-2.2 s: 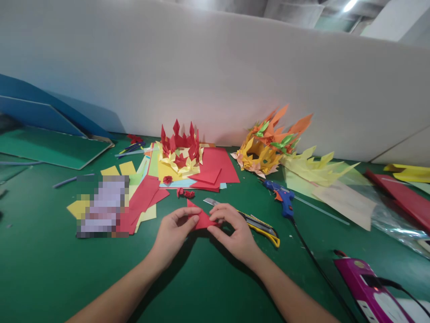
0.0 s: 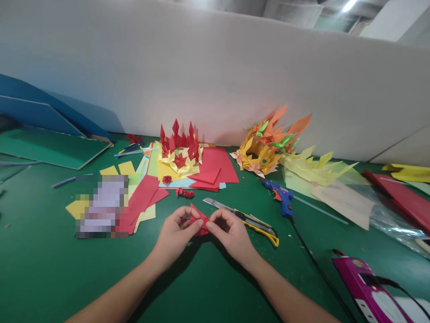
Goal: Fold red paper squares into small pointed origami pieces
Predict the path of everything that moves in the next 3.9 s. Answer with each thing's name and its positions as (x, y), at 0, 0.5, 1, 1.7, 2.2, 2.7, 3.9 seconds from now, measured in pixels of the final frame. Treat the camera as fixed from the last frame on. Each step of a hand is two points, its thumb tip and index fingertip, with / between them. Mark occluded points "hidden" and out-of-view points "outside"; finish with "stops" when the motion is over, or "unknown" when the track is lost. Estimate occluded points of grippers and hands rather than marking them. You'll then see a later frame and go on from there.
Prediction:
left hand: (208, 220)/(197, 221) (205, 216)/(202, 214) (209, 225)/(203, 211) (202, 226)/(204, 215) (203, 228)/(204, 215) (204, 227)/(201, 212) (204, 227)/(208, 219)
right hand: (206, 222)/(210, 225) (203, 231)/(206, 228) (205, 227)/(208, 230) stops

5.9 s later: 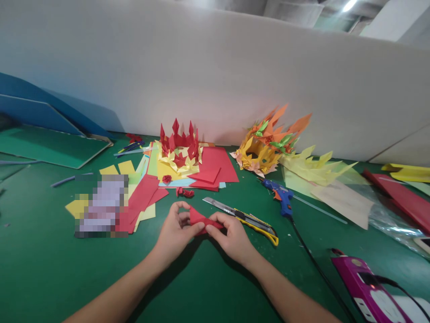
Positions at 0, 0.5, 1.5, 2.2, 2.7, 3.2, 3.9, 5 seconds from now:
small folded red origami paper: (204, 221) (204, 221) (205, 226) (204, 224) (201, 222) (200, 223) (201, 227) (202, 230)
left hand: (208, 223)/(189, 211) (209, 221)/(202, 217) (211, 221)/(204, 226) (209, 217)/(199, 228) (204, 215)/(199, 222) (205, 214)/(199, 221) (206, 218)/(203, 225) (209, 221)/(205, 225)
right hand: (206, 226)/(208, 231) (210, 221)/(211, 228) (209, 221)/(208, 227) (206, 225)/(207, 225) (204, 226)/(210, 221) (207, 226)/(202, 226) (209, 232)/(204, 233) (206, 223)/(207, 226)

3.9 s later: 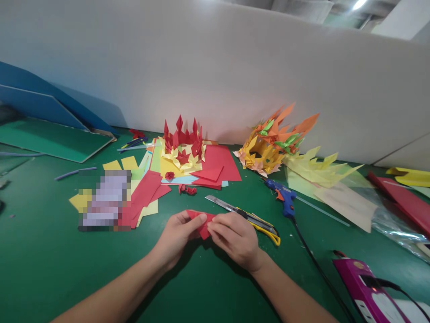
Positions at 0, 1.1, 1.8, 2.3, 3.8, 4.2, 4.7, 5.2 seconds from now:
small folded red origami paper: (205, 223) (205, 227) (205, 228) (206, 230) (210, 214) (210, 222) (210, 225) (208, 217)
left hand: (210, 215)/(206, 222) (213, 218)/(208, 222) (212, 217)/(207, 221) (216, 223)/(209, 225) (207, 212)/(205, 216) (209, 220)/(207, 224) (211, 224)/(205, 225) (211, 215)/(202, 208)
right hand: (212, 229)/(208, 230) (210, 220)/(211, 223) (211, 220)/(210, 222) (212, 222)/(213, 224) (214, 216)/(215, 218) (213, 217)/(214, 224) (212, 218)/(213, 226) (212, 224)/(204, 222)

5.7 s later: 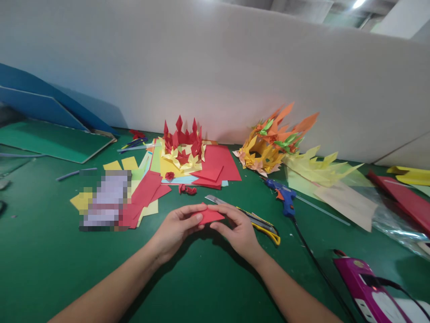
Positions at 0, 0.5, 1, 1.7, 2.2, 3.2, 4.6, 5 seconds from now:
small folded red origami paper: (210, 216) (209, 215) (205, 220) (203, 229) (203, 229) (202, 232) (200, 230) (199, 230)
left hand: (207, 216)/(206, 208) (208, 217)/(206, 209) (210, 219)/(199, 206) (213, 216)/(207, 218) (209, 215)/(208, 217) (213, 219)/(209, 213) (210, 223)/(206, 209) (205, 228)/(207, 212)
right hand: (209, 223)/(207, 209) (216, 216)/(207, 209) (220, 217)/(211, 215) (215, 221)/(208, 223) (216, 218)/(211, 218) (211, 219)/(204, 219) (214, 222)/(203, 220) (214, 226)/(203, 226)

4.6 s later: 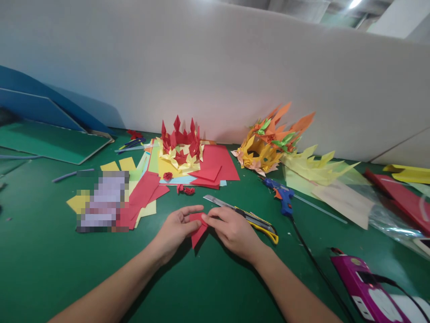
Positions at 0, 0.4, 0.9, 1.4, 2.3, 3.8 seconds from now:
left hand: (207, 223)/(204, 209) (203, 228)/(205, 212) (201, 232)/(206, 214) (207, 218)/(201, 207) (205, 218)/(204, 216) (211, 222)/(204, 220)
right hand: (212, 222)/(201, 220) (212, 226)/(201, 226) (213, 226)/(203, 229) (210, 220)/(207, 206) (208, 217)/(210, 221) (211, 216)/(209, 221)

